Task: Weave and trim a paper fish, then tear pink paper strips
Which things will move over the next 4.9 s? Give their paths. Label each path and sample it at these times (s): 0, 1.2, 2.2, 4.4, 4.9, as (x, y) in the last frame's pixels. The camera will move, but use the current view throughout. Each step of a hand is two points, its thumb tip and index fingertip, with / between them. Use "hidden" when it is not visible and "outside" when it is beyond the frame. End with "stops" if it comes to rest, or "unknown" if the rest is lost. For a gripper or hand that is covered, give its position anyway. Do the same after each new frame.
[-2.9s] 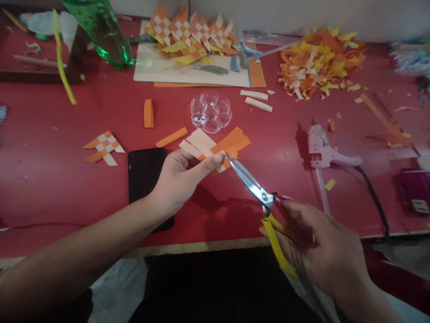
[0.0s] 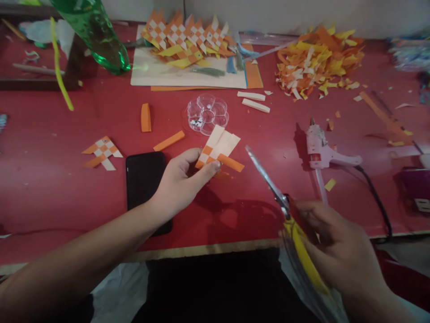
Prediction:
orange and cream woven paper fish: (214, 156) (217, 166) (218, 170) (218, 174) (220, 175)
scissors with yellow and red handles: (283, 203) (269, 206) (267, 219) hidden (274, 171)
left hand: (220, 163)/(216, 168) (227, 168)/(228, 172) (223, 167)/(218, 183) (224, 167)/(217, 179) (223, 168)/(220, 179)
right hand: (279, 225)/(283, 210) (275, 224)/(278, 208) (265, 241)/(271, 236) unknown

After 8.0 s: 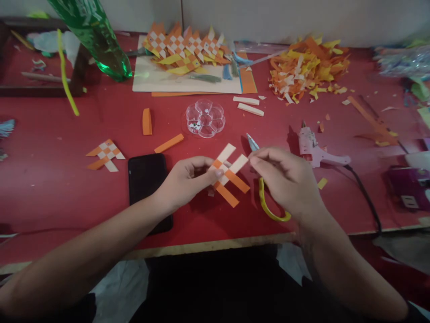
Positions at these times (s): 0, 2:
orange and cream woven paper fish: (223, 173) (214, 164)
scissors with yellow and red handles: (263, 163) (275, 213)
left hand: (225, 172)/(225, 173) (213, 157)/(208, 149)
right hand: (252, 157)/(246, 163) (285, 233)/(284, 228)

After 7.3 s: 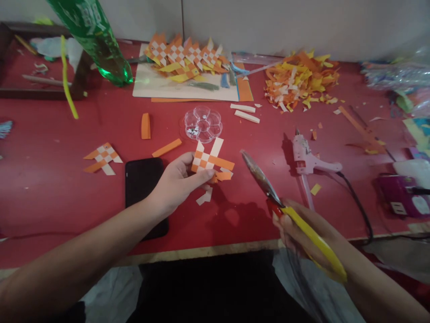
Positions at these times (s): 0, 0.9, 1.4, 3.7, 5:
orange and cream woven paper fish: (208, 162) (219, 171) (210, 160) (213, 164) (214, 166)
scissors with yellow and red handles: (275, 198) (252, 170) (259, 176) hidden (260, 213)
left hand: (215, 170)/(211, 165) (220, 176)/(220, 174) (210, 165)/(211, 169) (212, 168)/(205, 152) (213, 169)/(207, 153)
right hand: (273, 213)/(279, 225) (231, 182)/(236, 194) (269, 193)/(266, 186) unknown

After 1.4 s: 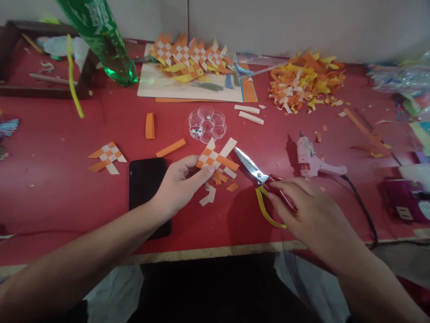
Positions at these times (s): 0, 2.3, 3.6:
scissors with yellow and red handles: (262, 178) hidden (263, 215)
left hand: (214, 166)/(215, 170) (217, 169)/(209, 153) (217, 170)/(211, 154)

